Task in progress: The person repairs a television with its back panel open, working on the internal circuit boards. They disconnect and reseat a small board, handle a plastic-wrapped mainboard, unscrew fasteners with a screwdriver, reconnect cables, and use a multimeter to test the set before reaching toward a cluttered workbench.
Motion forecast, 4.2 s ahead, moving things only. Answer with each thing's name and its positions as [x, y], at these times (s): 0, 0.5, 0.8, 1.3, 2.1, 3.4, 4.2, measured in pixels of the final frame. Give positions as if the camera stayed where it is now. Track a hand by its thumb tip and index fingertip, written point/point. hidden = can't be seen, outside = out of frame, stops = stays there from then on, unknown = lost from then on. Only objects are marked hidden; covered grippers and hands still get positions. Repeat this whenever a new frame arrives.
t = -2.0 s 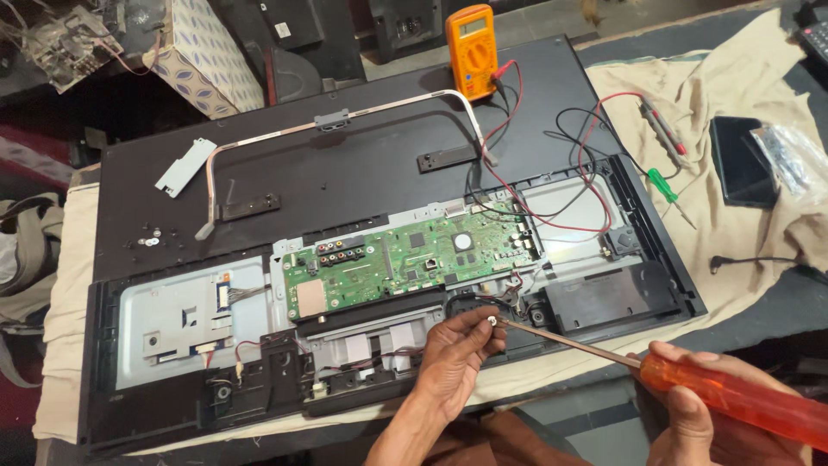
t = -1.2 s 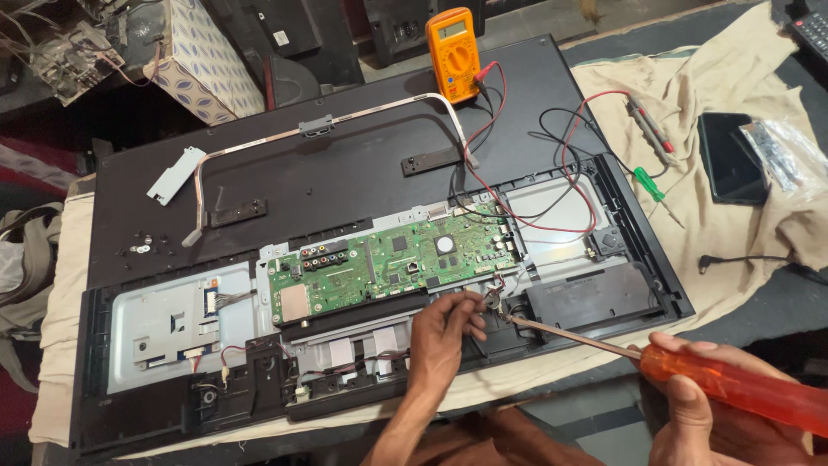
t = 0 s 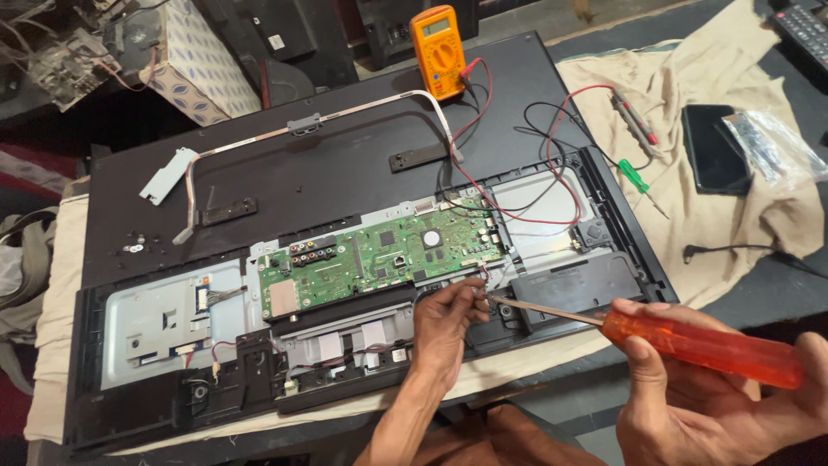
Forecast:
red-handled screwdriver: [647, 334] [631, 320] [613, 320] [618, 307] [582, 277] [491, 229] [509, 238]
left hand: [470, 290]/[482, 283] [472, 291]/[486, 284] [481, 291]/[493, 284] [492, 297]/[490, 270] [479, 293]/[477, 291] [482, 291]/[481, 287] [504, 263]/[509, 250]
right hand: [645, 329]/[805, 332] [622, 326]/[756, 323] [606, 328]/[725, 317] [612, 328]/[739, 321] [578, 289]/[658, 264] [503, 250]/[514, 183] [499, 245]/[500, 181]

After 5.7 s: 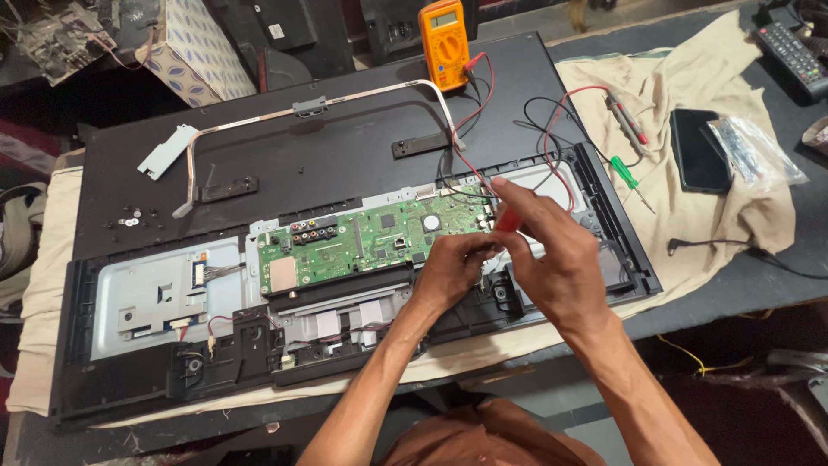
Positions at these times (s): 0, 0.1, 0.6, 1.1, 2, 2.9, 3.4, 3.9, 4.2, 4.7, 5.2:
red-handled screwdriver: [505, 225] [503, 224] [636, 257] outside [777, 243] stops
black cable with white connector: hidden hidden hidden hidden [468, 272] [483, 272] [480, 274] [487, 291] [486, 288] [473, 285] [469, 281]
left hand: [487, 252]/[503, 237] [485, 253]/[500, 239] [483, 266]/[489, 232] [441, 270]/[438, 238] [467, 285]/[462, 284] [475, 288]/[476, 279] [467, 279]/[471, 264] [478, 282]/[478, 279] [471, 278]/[471, 278] [466, 274]/[469, 270] [459, 287]/[462, 280]
right hand: [504, 233]/[501, 180] [502, 235]/[497, 184] [587, 264]/[652, 255] [819, 253]/outside [482, 266]/[482, 252] [489, 264]/[494, 249] [496, 287]/[490, 258] [505, 308]/[495, 290] [505, 304]/[496, 287] [481, 301]/[484, 276] [481, 299]/[479, 279]

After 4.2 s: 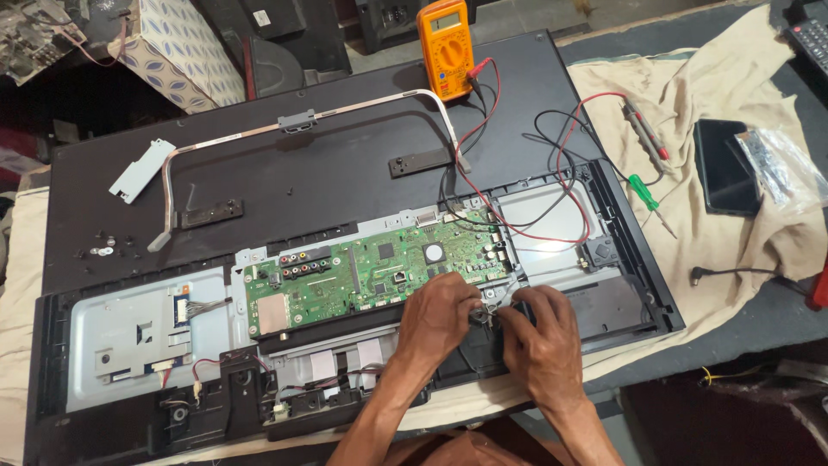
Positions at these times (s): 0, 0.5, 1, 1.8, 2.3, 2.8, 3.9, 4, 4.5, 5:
black cable with white connector: [492, 309] [478, 306] [473, 302] [477, 308] [482, 313] [479, 308] [473, 307] [464, 308] [473, 312] [475, 307]
left hand: [476, 298]/[476, 297] [470, 295]/[473, 291] [463, 309]/[466, 301] [467, 329]/[471, 326] [483, 330]/[469, 329] [479, 326]/[469, 322] [473, 307]/[477, 301] [470, 309]/[472, 300] [469, 302]/[459, 278] [468, 299]/[459, 278]
right hand: [512, 326]/[503, 309] [486, 322]/[489, 297] [486, 320]/[484, 299] [487, 300]/[497, 274] [494, 297]/[499, 275] [491, 293]/[504, 271] [505, 357]/[501, 340] [505, 353]/[502, 337] [484, 311]/[488, 299] [484, 305]/[487, 296]

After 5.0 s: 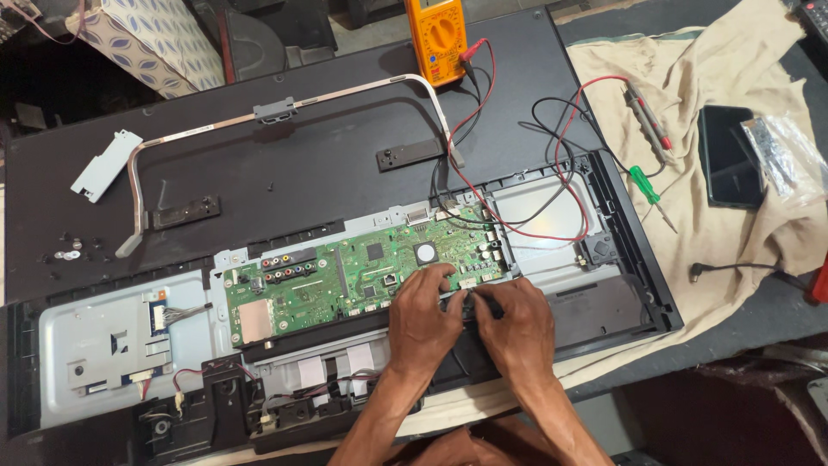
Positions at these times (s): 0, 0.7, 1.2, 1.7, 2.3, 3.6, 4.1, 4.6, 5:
black cable with white connector: [468, 302] [466, 295] [468, 295] [470, 294] [468, 282] [487, 293] [488, 293] [486, 290] [486, 281]
left hand: [461, 293]/[452, 272] [460, 290]/[456, 277] [462, 293]/[460, 277] [462, 289]/[461, 279] [465, 289]/[460, 284] [487, 309]/[484, 300] [487, 308]/[483, 304] [480, 293]/[477, 281] [482, 283]/[480, 269]
right hand: [478, 299]/[481, 289] [478, 294]/[483, 286] [482, 289]/[484, 286] [482, 287]/[484, 283] [484, 291]/[475, 276] [492, 289]/[497, 280] [493, 287]/[495, 279] [496, 285]/[498, 276] [495, 282]/[493, 262]

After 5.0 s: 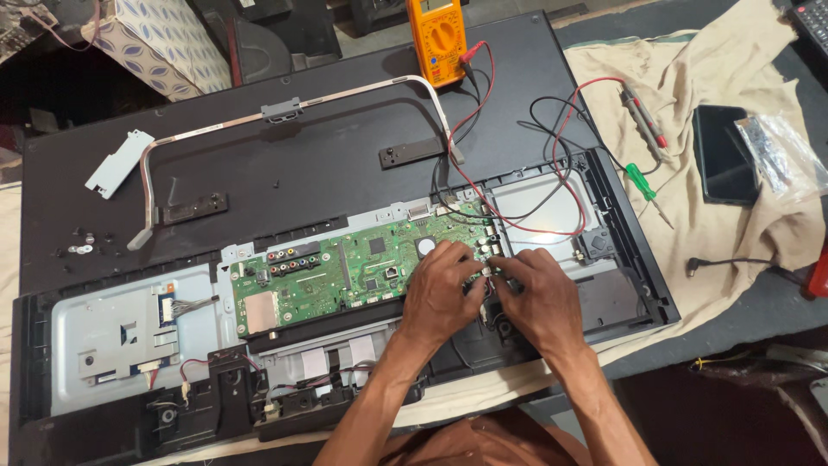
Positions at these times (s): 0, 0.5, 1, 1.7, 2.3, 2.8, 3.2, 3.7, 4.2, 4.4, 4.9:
orange digital multimeter: [439, 36] [439, 36] [439, 36] [440, 36] [479, 57] [454, 113] [470, 127] [497, 114] [504, 133] [500, 139] outside
black cable with white connector: [486, 278] [489, 277] [457, 293] hidden hidden hidden hidden hidden hidden hidden hidden
left hand: [483, 280]/[480, 266] [481, 283]/[479, 272] [445, 289]/[442, 263] [363, 321]/[356, 310] [431, 120]/[383, 75] [434, 99]/[445, 114] [457, 108]/[449, 135] [479, 99]/[474, 118] [486, 121]/[483, 140] [483, 120]/[478, 136] outside
right hand: [495, 280]/[494, 261] [497, 279]/[491, 267] [482, 177]/[485, 144] [442, 43]/outside [483, 71]/[502, 6] [479, 127]/[486, 103] [483, 158]/[481, 143] [500, 127]/[510, 129] [503, 141]/[515, 137] [514, 144]/[542, 118] [548, 145]/[539, 134]

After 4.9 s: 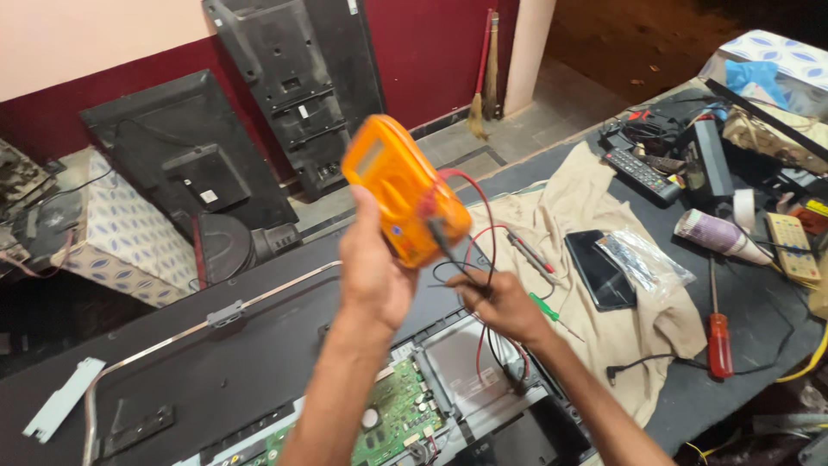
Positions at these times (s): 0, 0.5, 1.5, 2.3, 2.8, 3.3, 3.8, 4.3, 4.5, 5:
orange digital multimeter: [404, 192] [298, 108] [545, 213] hidden hidden hidden hidden hidden hidden hidden
red and black test leads with probes: [528, 254] [537, 262] [587, 260] hidden hidden hidden hidden hidden hidden hidden
left hand: [354, 191]/[407, 174] [251, 122]/[306, 100] [546, 211]/[540, 206] [161, 448]/[143, 425] outside outside outside outside outside outside
right hand: [465, 290]/[455, 281] [750, 73]/[770, 81] [585, 314]/[578, 281] unknown

